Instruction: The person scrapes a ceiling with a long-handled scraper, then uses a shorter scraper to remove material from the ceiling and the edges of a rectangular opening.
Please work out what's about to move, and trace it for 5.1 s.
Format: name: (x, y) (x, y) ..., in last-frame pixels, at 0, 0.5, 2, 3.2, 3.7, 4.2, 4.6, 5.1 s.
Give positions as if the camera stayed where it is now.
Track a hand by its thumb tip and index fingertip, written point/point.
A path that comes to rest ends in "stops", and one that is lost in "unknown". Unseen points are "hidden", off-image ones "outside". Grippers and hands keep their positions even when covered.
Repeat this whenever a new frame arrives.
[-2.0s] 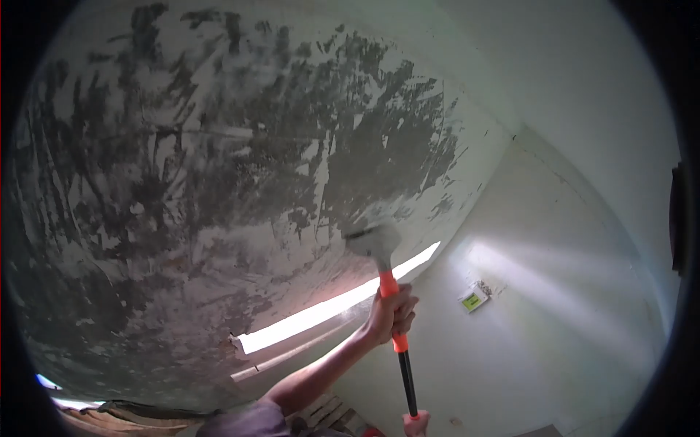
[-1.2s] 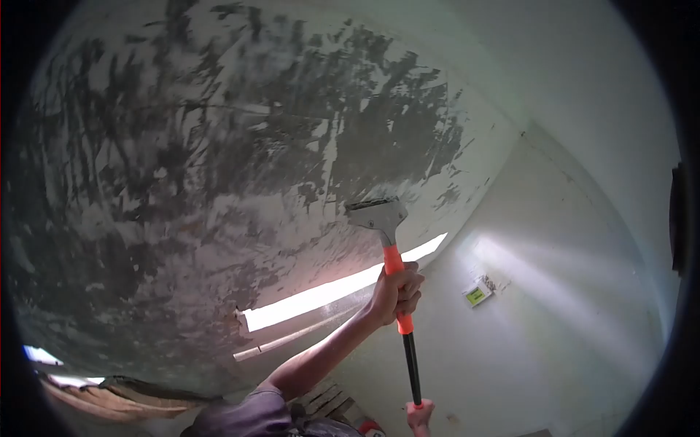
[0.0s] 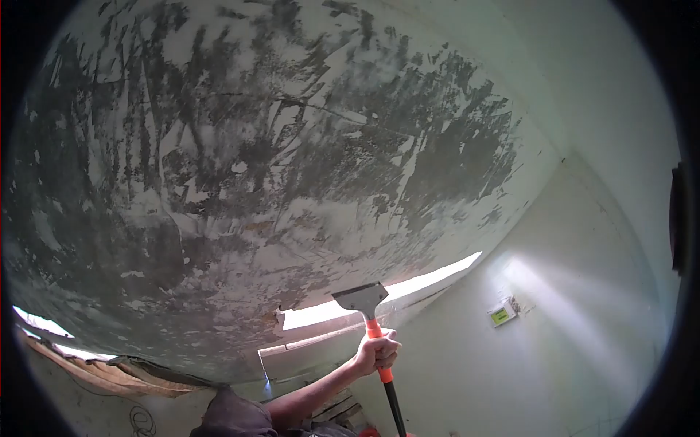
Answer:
long scraper with orange and black handle: (384, 368) (376, 362) (461, 309) (449, 305) (445, 310) (492, 302) (503, 292) (502, 286)
left hand: (397, 342)/(380, 345) (383, 324)/(374, 333) (428, 272)/(414, 294) (382, 277)/(377, 304) (370, 283)/(362, 308) (449, 259)/(433, 286) (466, 247)/(452, 273) (472, 233)/(456, 263)
right hand: (402, 433)/outside (400, 420)/(402, 429) (580, 322)/(581, 327) (598, 299)/(600, 296) (599, 301)/(604, 293) (608, 332)/(609, 339) (603, 332)/(603, 335) (602, 327)/(605, 332)

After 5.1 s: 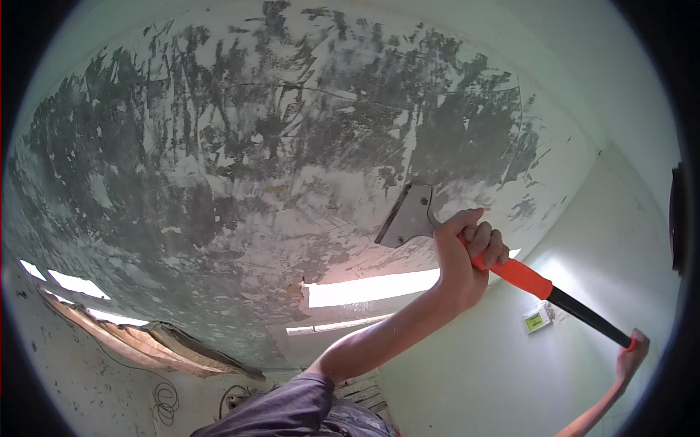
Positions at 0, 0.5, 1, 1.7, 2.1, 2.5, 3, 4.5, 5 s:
long scraper with orange and black handle: (526, 279) (541, 267) (495, 282) (503, 279) (487, 288) (478, 289) (504, 303) (448, 329) (320, 348)
left hand: (481, 209)/(465, 239) (490, 195)/(472, 230) (428, 211)/(409, 252) (430, 206)/(413, 248) (394, 212)/(378, 253) (383, 204)/(363, 248) (418, 212)/(397, 253) (424, 249)/(407, 282) (316, 283)/(307, 302)
right hand: (632, 340)/(634, 347) (635, 346)/(636, 353) (626, 335)/(628, 339) (625, 343)/(626, 349) (627, 349)/(628, 354) (616, 352)/(617, 355) (620, 380)/(628, 375) (535, 426)/(542, 417) (368, 420)/(370, 432)

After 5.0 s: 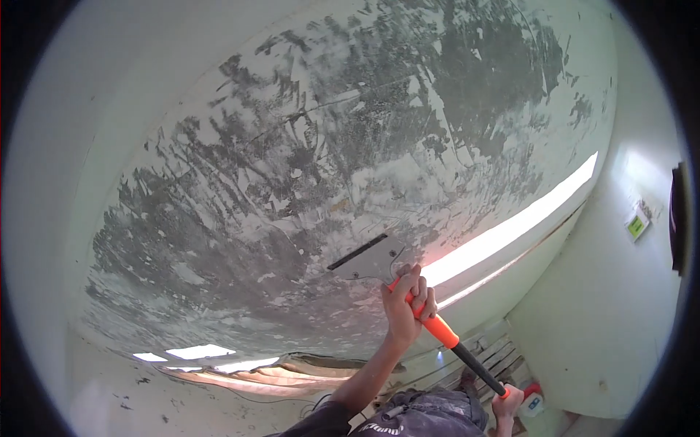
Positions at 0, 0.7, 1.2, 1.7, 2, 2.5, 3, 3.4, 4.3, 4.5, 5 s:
long scraper with orange and black handle: (440, 328) (413, 333) (405, 338) (407, 341) (438, 322) (439, 329) (456, 318) (451, 323) (481, 300) (476, 304) (486, 305)
left hand: (413, 271)/(410, 292) (396, 262)/(393, 286) (389, 269)/(386, 293) (399, 272)/(391, 295) (446, 246)/(436, 273) (453, 240)/(438, 269) (472, 228)/(454, 260) (461, 230)/(452, 262) (497, 198)/(489, 227) (491, 197)/(488, 220) (505, 198)/(498, 229)
right hand: (501, 385)/(504, 397) (454, 407)/(456, 413) (433, 421)/(435, 427) (430, 425)/(429, 431) (427, 424)/(429, 430) outside outside outside (453, 428)/(457, 434) (457, 429)/(461, 433) (469, 435)/outside

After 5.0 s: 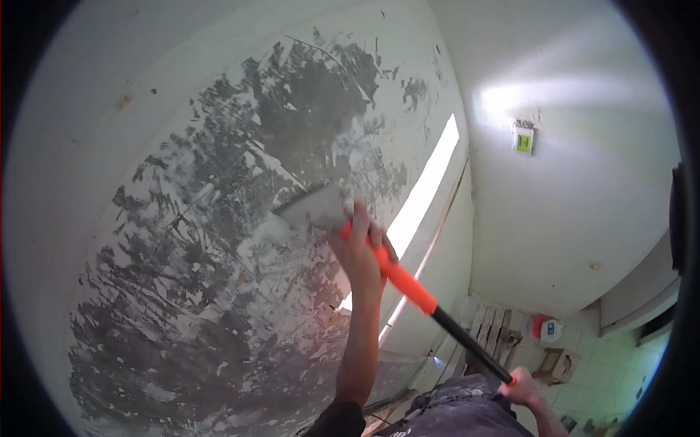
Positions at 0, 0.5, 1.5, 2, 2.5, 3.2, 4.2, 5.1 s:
long scraper with orange and black handle: (415, 291) (426, 286) (428, 308) (429, 295) (438, 292) (433, 308) (430, 317) (432, 311)
left hand: (360, 202)/(368, 228) (386, 194)/(392, 212) (384, 261)/(386, 277) (385, 244)/(392, 261) (394, 241)/(400, 255) (389, 263)/(396, 277) (388, 273)/(394, 283) (382, 267)/(389, 279)
right hand: (501, 391)/(509, 392) (505, 402)/(511, 404) (498, 345)/(504, 348) (494, 337)/(500, 340) (505, 329)/(510, 332) (503, 342)/(509, 343) (506, 352)/(511, 355) (509, 337)/(514, 340)

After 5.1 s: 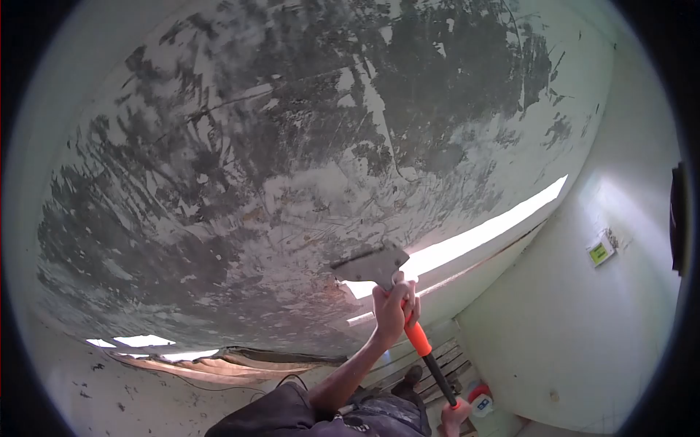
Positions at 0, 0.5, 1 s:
long scraper with orange and black handle: (418, 338) (435, 329) (453, 324)
left hand: (411, 279)/(408, 295) (430, 283)/(425, 295) (437, 265)/(426, 287)
right hand: (452, 402)/(453, 408) (471, 390)/(472, 396) (499, 381)/(501, 388)

